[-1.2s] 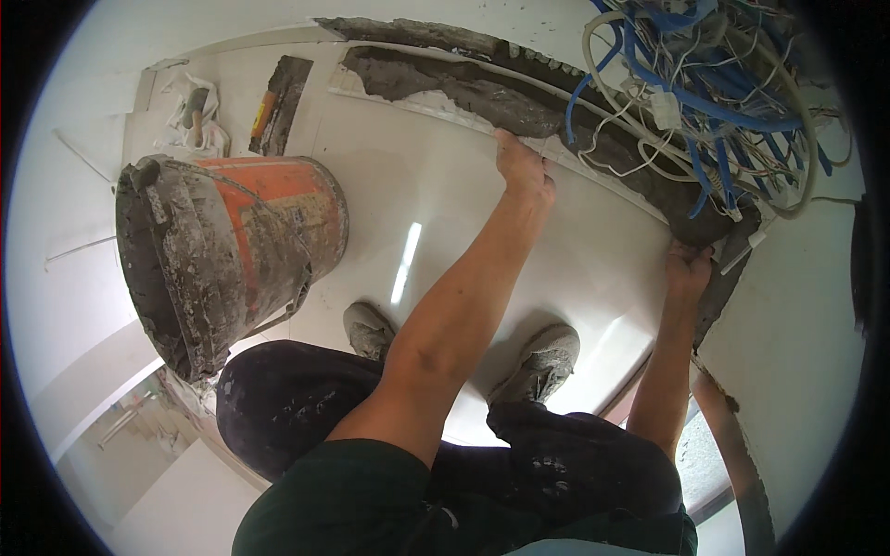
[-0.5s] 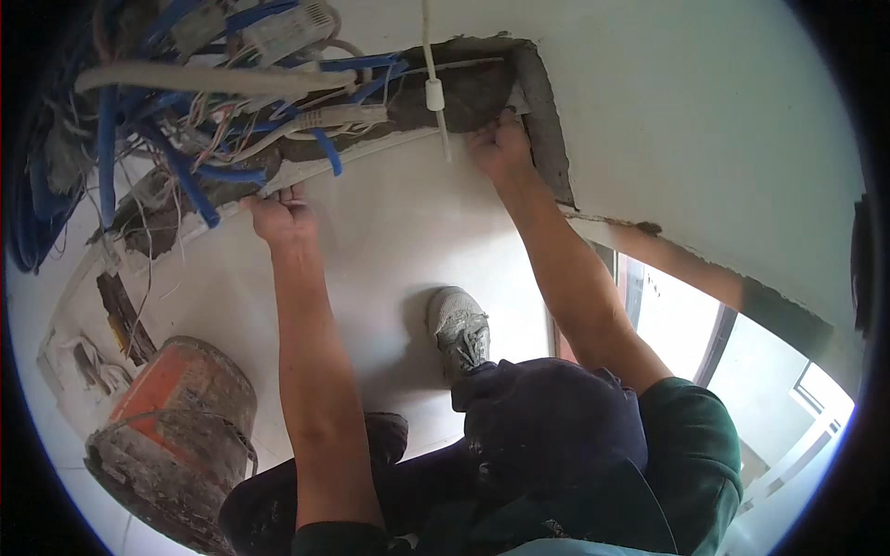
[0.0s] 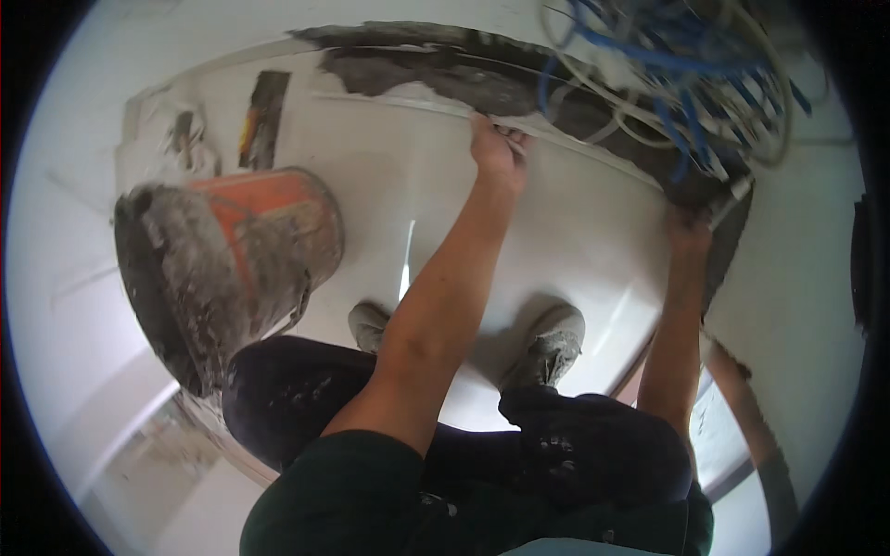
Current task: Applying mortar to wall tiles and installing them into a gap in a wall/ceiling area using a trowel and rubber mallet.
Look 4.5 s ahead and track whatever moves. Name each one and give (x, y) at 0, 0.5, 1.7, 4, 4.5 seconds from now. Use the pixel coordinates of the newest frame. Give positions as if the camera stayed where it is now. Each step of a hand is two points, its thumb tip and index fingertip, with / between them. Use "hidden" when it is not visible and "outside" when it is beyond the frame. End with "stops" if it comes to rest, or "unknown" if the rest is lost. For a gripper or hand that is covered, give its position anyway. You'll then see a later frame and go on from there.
long white skirting tile with mortar: (535, 111) (533, 100) (526, 60) stops
left hand: (477, 113)/(498, 110) (458, 105)/(483, 92) (462, 37)/(436, 38) (473, 31)/(431, 33) (483, 32)/(440, 37)
right hand: (703, 202)/(699, 186) (705, 203)/(699, 187) (727, 170)/(719, 155) (721, 160)/(720, 154) (727, 161)/(723, 153)

